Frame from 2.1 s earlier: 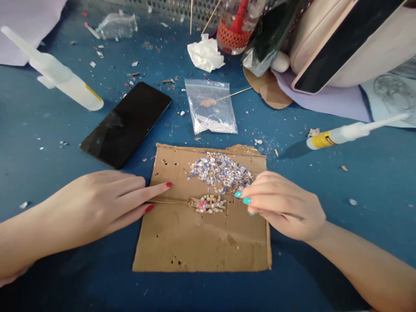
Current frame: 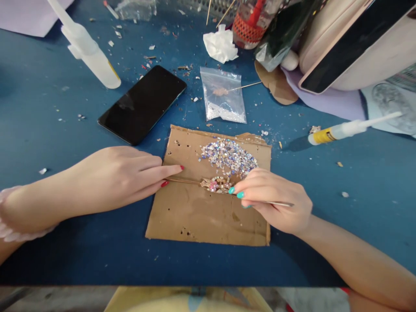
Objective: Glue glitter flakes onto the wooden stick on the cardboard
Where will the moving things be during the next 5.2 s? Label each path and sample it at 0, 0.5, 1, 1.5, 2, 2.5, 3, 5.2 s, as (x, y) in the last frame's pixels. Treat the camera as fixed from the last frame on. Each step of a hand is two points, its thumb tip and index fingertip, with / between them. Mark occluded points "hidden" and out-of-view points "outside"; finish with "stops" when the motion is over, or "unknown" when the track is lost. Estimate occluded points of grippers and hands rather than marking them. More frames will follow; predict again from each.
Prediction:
metal tweezers: (260, 200) (262, 203) (261, 209) (260, 210) (262, 210) (258, 204) (259, 204) (301, 153)
left hand: (161, 183)/(180, 169) (162, 183)/(181, 168) (163, 184)/(181, 169) (162, 183)/(183, 168) (158, 179)/(185, 170) (157, 178)/(185, 170) (157, 178)/(182, 170) (161, 185)/(164, 181)
right hand: (244, 200)/(240, 203) (244, 202)/(241, 205) (246, 204)/(239, 211) (246, 207)/(237, 212) (246, 204)/(239, 211) (247, 196)/(238, 206) (249, 208)/(240, 205) (293, 154)/(288, 153)

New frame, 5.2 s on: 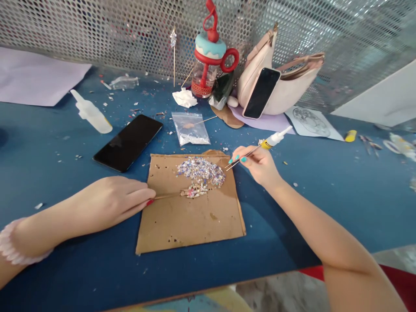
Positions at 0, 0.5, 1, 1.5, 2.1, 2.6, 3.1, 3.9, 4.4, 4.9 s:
metal tweezers: (243, 158) (238, 171) (233, 169) (229, 167) (228, 167) (230, 165) (231, 163) (232, 164) (235, 163) (235, 163)
right hand: (239, 160)/(237, 160) (239, 171)/(237, 170) (234, 169)/(232, 167) (229, 167)/(226, 165) (228, 167)/(226, 167) (229, 165)/(227, 165) (229, 163)/(228, 162) (230, 164)/(228, 164) stops

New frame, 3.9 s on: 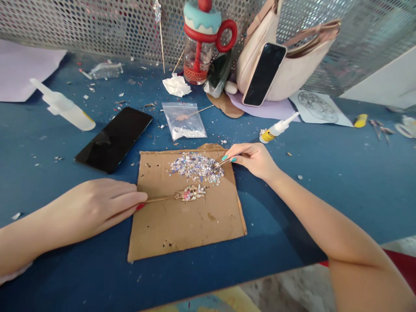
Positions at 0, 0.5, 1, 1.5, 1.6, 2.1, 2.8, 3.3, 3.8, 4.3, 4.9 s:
metal tweezers: (230, 159) (234, 157) (234, 157) (237, 158) stops
right hand: (228, 159)/(226, 158) (230, 159)/(228, 159) (229, 159)/(230, 158) (231, 163)/(231, 162) (231, 163)/(231, 163) (231, 164)/(231, 166) (230, 163)/(231, 166) stops

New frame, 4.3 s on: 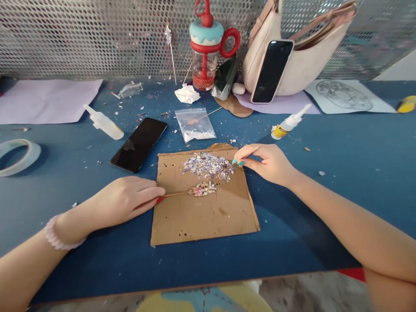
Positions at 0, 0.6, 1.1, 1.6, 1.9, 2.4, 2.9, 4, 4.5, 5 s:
metal tweezers: (244, 158) (245, 158) (245, 160) (244, 160) (244, 160) (245, 161) (243, 163) (245, 163) (243, 164) (242, 167)
right hand: (237, 160)/(236, 163) (239, 159)/(237, 162) (238, 161)/(236, 166) (237, 162)/(236, 166) (237, 161)/(235, 167) (237, 163)/(236, 167) (235, 165)/(236, 170) (236, 165)/(236, 169) (237, 165)/(236, 171) (235, 167)/(234, 173)

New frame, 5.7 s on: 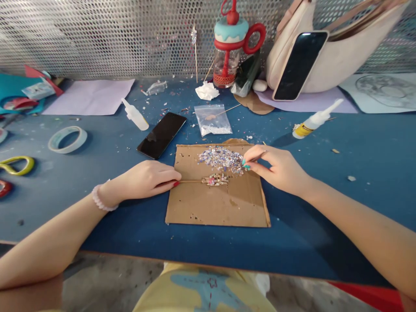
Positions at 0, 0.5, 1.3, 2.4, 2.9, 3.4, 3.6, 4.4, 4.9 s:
right hand: (248, 162)/(246, 165) (246, 160)/(245, 164) (242, 158)/(241, 160) (243, 157)/(238, 162) (244, 156)/(241, 161) (243, 160)/(239, 165) (245, 158)/(240, 165) (245, 158)/(240, 164) (246, 157)/(242, 163)

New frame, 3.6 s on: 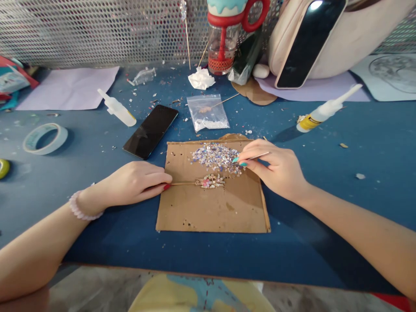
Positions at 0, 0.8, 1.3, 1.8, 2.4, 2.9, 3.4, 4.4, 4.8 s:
metal tweezers: (250, 159) (252, 158) (253, 157) (251, 160) (251, 160) (251, 159) (250, 159) (252, 164) (248, 171)
right hand: (242, 157)/(237, 165) (243, 157)/(237, 164) (244, 156)/(240, 162) (242, 159)/(238, 166) (240, 160)/(238, 166) (241, 158)/(237, 165) (241, 159)/(237, 165) (240, 164)/(236, 171) (237, 170)/(234, 177)

